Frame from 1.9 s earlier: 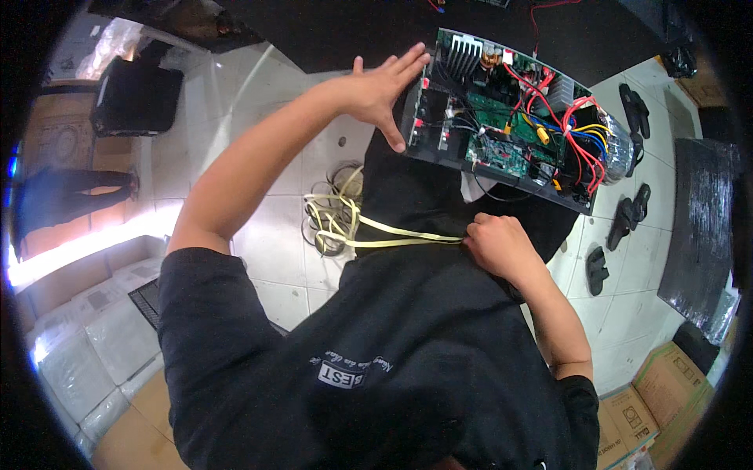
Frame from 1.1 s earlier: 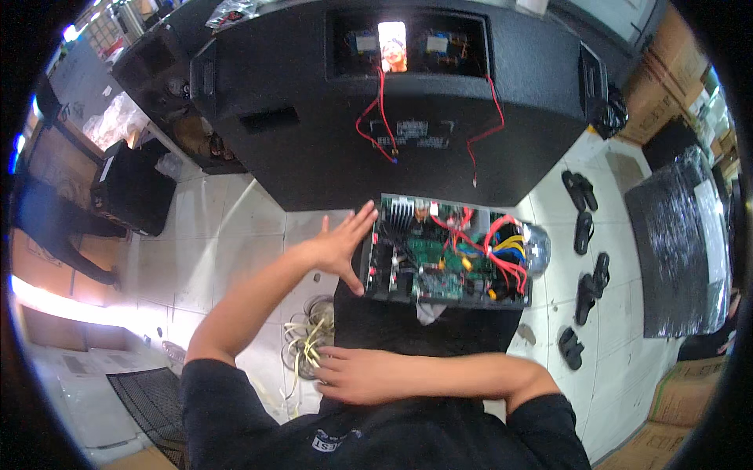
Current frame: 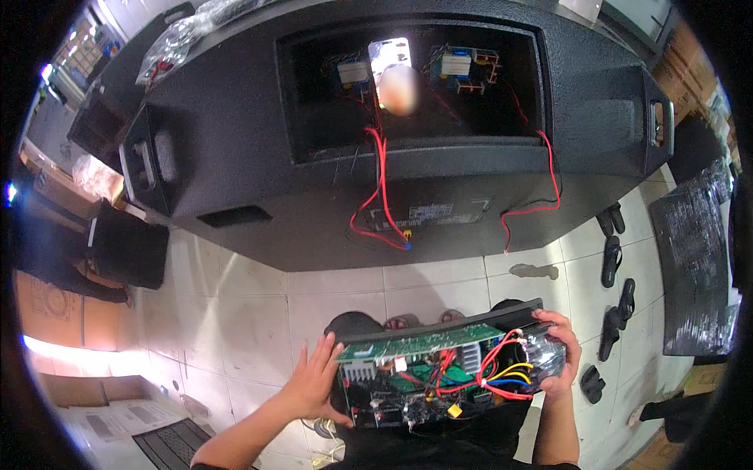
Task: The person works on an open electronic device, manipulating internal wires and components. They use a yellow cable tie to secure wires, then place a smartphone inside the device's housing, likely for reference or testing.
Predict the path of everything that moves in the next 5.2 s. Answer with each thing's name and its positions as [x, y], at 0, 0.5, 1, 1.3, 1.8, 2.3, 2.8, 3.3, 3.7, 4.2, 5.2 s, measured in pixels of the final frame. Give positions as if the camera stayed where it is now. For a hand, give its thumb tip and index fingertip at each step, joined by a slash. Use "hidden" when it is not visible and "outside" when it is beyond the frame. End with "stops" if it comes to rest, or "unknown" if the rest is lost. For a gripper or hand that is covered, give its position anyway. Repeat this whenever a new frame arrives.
open amplifier module with circuit boards and colored wires: [445, 374] [436, 370] [425, 367] [426, 366] [434, 361] [433, 360] [422, 354] [419, 343] stops
left hand: [351, 425]/[336, 346] [343, 422]/[309, 360] [344, 400]/[343, 394] [347, 396]/[347, 396] [332, 315]/[341, 331] [330, 309]/[336, 325] [319, 305]/[326, 312] [314, 301]/[320, 308] [320, 330]/[322, 329] [338, 380]/[336, 378] [330, 384]/[333, 390]
right hand: [540, 389]/[548, 328] [527, 380]/[530, 324] [543, 372]/[549, 314] [544, 370]/[551, 313] [537, 363]/[543, 310] [527, 361]/[532, 311] [510, 358]/[524, 315] [504, 356]/[520, 317] [505, 357]/[522, 317] [507, 362]/[518, 316] [506, 365]/[519, 319]

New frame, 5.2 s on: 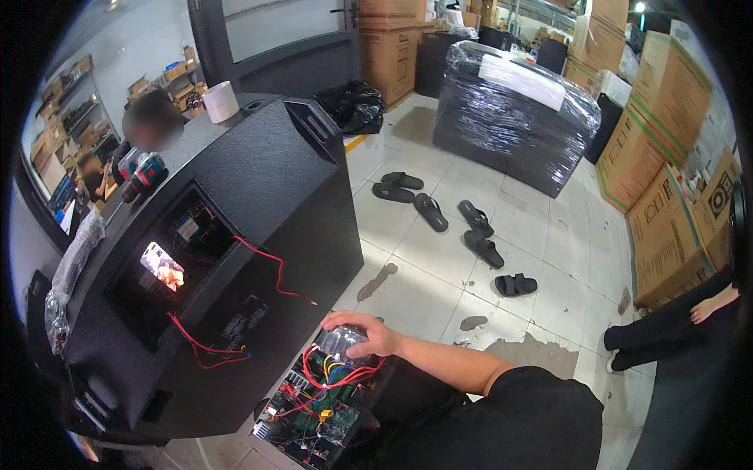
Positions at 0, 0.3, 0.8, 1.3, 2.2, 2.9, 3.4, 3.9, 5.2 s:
open amplifier module with circuit boards and colored wires: [321, 398] [311, 399] [306, 397] [304, 400] [334, 391] [347, 359] [337, 401] [329, 402] [319, 403]
bundle of pale yellow and dark cables: outside outside outside outside outside outside outside [271, 416] [261, 410]
left hand: outside [310, 469]/outside [299, 469]/outside outside [341, 457]/[350, 463] outside [337, 458]/[327, 463] [295, 440]/[287, 436] [264, 430]/[272, 435]
right hand: [349, 358]/[327, 329] [339, 360]/[321, 330] [335, 361]/[318, 331] [336, 364]/[316, 333] [368, 327]/[344, 302] [373, 300]/[345, 280] [377, 342]/[353, 315] [382, 350]/[355, 321] [389, 340]/[355, 295]

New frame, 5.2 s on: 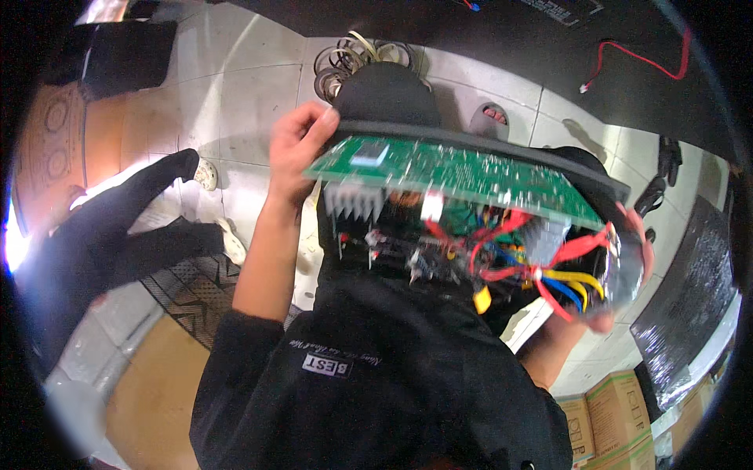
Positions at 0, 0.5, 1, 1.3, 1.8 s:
open amplifier module with circuit boards and colored wires: [471, 226] [456, 126] [450, 166] [448, 178] [473, 167]
left hand: [334, 114]/[335, 128] [316, 67]/[319, 82] [312, 81]/[320, 97] [307, 91]/[317, 105] [321, 75]/[330, 92]
right hand: [600, 338]/[651, 240] [649, 238]/[645, 143] [639, 258]/[643, 207] [511, 239]/[511, 240] [511, 231]/[509, 233]

